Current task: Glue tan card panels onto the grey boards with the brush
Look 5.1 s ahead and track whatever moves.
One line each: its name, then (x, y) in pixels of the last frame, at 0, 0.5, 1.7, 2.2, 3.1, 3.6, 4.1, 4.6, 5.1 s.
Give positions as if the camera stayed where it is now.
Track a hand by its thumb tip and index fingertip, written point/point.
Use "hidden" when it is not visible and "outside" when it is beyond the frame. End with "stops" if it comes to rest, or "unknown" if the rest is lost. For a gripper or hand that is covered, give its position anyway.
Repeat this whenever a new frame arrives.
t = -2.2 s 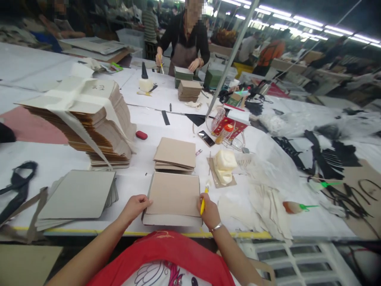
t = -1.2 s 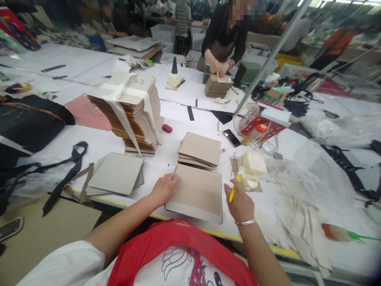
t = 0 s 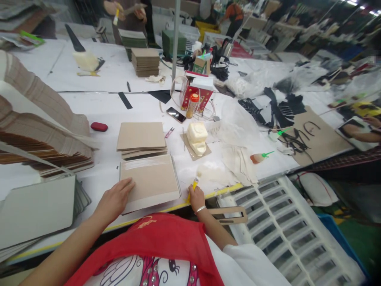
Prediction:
yellow-handled glue brush: (194, 186) (202, 180) (201, 159) (173, 159) (168, 156) (169, 155) (179, 159) (172, 164) (221, 155)
grey board: (36, 208) (36, 208) (36, 208) (36, 208) (36, 208) (36, 208) (36, 208) (30, 214) (112, 188)
white fabric strip: hidden (198, 171) (162, 176) (146, 168) (141, 161) (144, 161) (136, 162) stops
left hand: (126, 193)/(134, 184) (130, 193)/(133, 176) (162, 167)/(165, 170) (135, 176)/(135, 178) (124, 163)/(120, 170) (125, 163)/(121, 170) (99, 175)/(97, 170) (48, 238)/(56, 226) (124, 211)/(139, 203)
right hand: (190, 191)/(189, 188) (196, 178)/(198, 175) (198, 159)/(201, 158) (164, 160)/(169, 160) (161, 157)/(164, 156) (163, 157)/(164, 155) (171, 161)/(174, 157) (160, 168)/(164, 161) (220, 151)/(216, 152)

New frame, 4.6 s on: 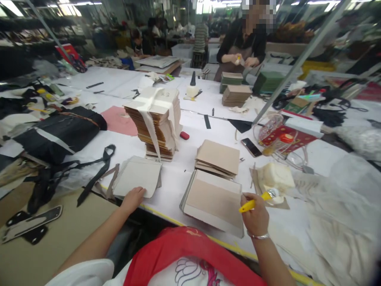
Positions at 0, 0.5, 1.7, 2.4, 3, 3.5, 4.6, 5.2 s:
yellow-handled glue brush: (256, 202) (328, 229) (296, 204) (289, 183) (218, 142) (253, 154) (267, 195) (258, 223)
tan card panel: (218, 156) (218, 156) (218, 156) (218, 156) (218, 156) (218, 156) (222, 164) (216, 198)
grey board: (138, 176) (211, 196) (216, 202) (213, 222) stops
left hand: (140, 198)/(145, 193) (212, 220)/(233, 225) (223, 232)/(231, 219) (226, 176)/(228, 169) (221, 167)/(221, 167) (221, 165)/(222, 164) (227, 177)/(220, 169) (193, 197)/(190, 203)
right hand: (241, 198)/(245, 194) (330, 223)/(315, 219) (292, 200)/(287, 201) (278, 171)/(273, 172) (216, 140)/(215, 143) (248, 152)/(246, 155) (254, 189)/(259, 188) (246, 217)/(250, 217)

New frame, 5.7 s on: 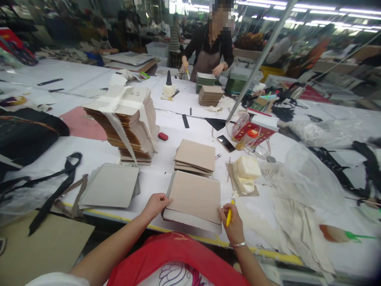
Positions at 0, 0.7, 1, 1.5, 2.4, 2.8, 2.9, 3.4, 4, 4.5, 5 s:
yellow-handled glue brush: (230, 213) (227, 211) (226, 210) (223, 194) (245, 218) (225, 217) (228, 222) (243, 214) (219, 185) (220, 183) (226, 185)
white fabric strip: hidden hidden hidden hidden hidden hidden (243, 227) (219, 208) (194, 180) stops
left hand: (171, 199)/(165, 205) (174, 200)/(167, 206) (171, 199)/(167, 204) (172, 201)/(179, 196) (172, 203)/(181, 200) (172, 205)/(182, 201) (172, 205)/(181, 200) (215, 221)/(215, 207) (181, 177)/(177, 181) (181, 176)/(176, 180) (180, 177)/(172, 176)
right hand: (219, 210)/(224, 208) (221, 210)/(223, 207) (219, 208)/(222, 205) (219, 191)/(216, 184) (240, 213)/(238, 209) (222, 223)/(219, 220) (228, 221)/(225, 218) (230, 207)/(231, 204) (211, 184)/(214, 180) (212, 183)/(216, 178) (214, 184)/(223, 178)

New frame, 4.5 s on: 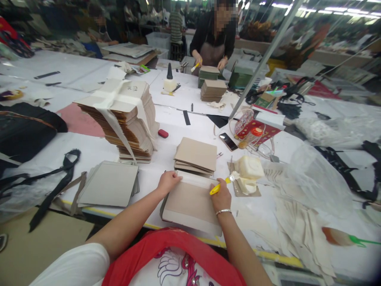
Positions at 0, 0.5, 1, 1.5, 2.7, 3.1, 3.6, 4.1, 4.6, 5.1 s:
yellow-handled glue brush: (221, 185) (228, 187) (236, 195) (247, 200) (211, 146) (197, 138) (229, 158) (248, 172) (240, 169) (239, 186)
tan card panel: (196, 153) (196, 153) (196, 153) (196, 153) (196, 153) (196, 153) (196, 153) (198, 154) (199, 154) (203, 157)
grey board: (110, 184) (110, 184) (108, 184) (139, 171) (189, 221) stops
left hand: (182, 177)/(176, 181) (180, 178)/(172, 176) (110, 212)/(110, 195) (122, 206)/(125, 199) (205, 181)/(207, 175) (203, 168)/(201, 162) (200, 166)/(201, 161) (195, 169)/(196, 163) (197, 163)/(199, 161) (204, 174)/(200, 164)
right hand: (214, 185)/(217, 180) (216, 186)/(226, 180) (225, 191)/(235, 185) (239, 195)/(241, 188) (208, 143)/(206, 147) (196, 135)/(195, 138) (226, 155)/(224, 158) (247, 165)/(239, 163) (235, 166)/(230, 164) (230, 181)/(234, 180)

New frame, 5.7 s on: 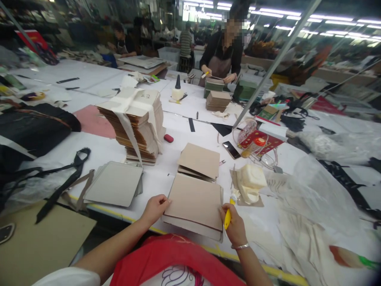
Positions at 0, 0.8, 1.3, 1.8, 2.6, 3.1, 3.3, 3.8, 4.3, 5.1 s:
yellow-handled glue brush: (229, 214) (225, 212) (225, 210) (226, 206) (233, 193) (238, 236) (226, 224) (228, 225) (272, 244) (226, 195)
white fabric strip: hidden hidden hidden hidden hidden hidden hidden (242, 242) (245, 232) (198, 186)
left hand: (170, 200)/(167, 206) (173, 199)/(166, 205) (174, 199)/(166, 204) (170, 199)/(165, 200) (176, 205)/(183, 201) (196, 221)/(199, 215) (196, 220)/(199, 215) (194, 222)/(198, 215) (229, 233)/(230, 203) (181, 182)/(177, 185)
right hand: (220, 210)/(222, 209) (220, 210)/(220, 209) (219, 210)/(220, 207) (218, 207)/(223, 206) (229, 190)/(227, 191) (232, 235)/(233, 231) (221, 230)/(220, 225) (222, 234)/(218, 227) (257, 238)/(261, 232) (218, 195)/(221, 191)

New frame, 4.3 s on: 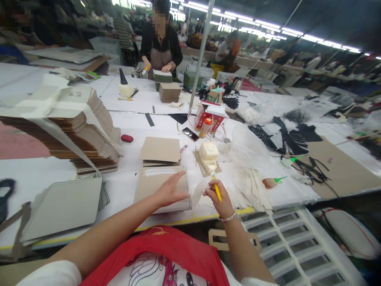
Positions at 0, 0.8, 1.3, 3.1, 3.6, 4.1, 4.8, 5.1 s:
yellow-handled glue brush: (217, 188) (185, 169) (182, 170) (216, 167) (204, 167) (145, 181) (190, 183) (171, 138)
grey board: (64, 207) (64, 207) (64, 207) (130, 179) (159, 189) stops
white fabric strip: (201, 190) (160, 171) (161, 169) (168, 169) hidden hidden hidden hidden
left hand: (187, 195)/(185, 172) (143, 173)/(140, 177) (143, 170)/(141, 175) (147, 202)/(155, 195) (179, 211)/(180, 209) (171, 210)/(171, 209) (170, 210)/(171, 207) (171, 163)/(171, 158)
right hand: (207, 189)/(210, 185) (179, 171)/(181, 168) (178, 172)/(179, 167) (211, 162)/(210, 159) (201, 164)/(198, 163) (140, 181)/(142, 184) (188, 180)/(188, 185) (167, 137)/(167, 138)

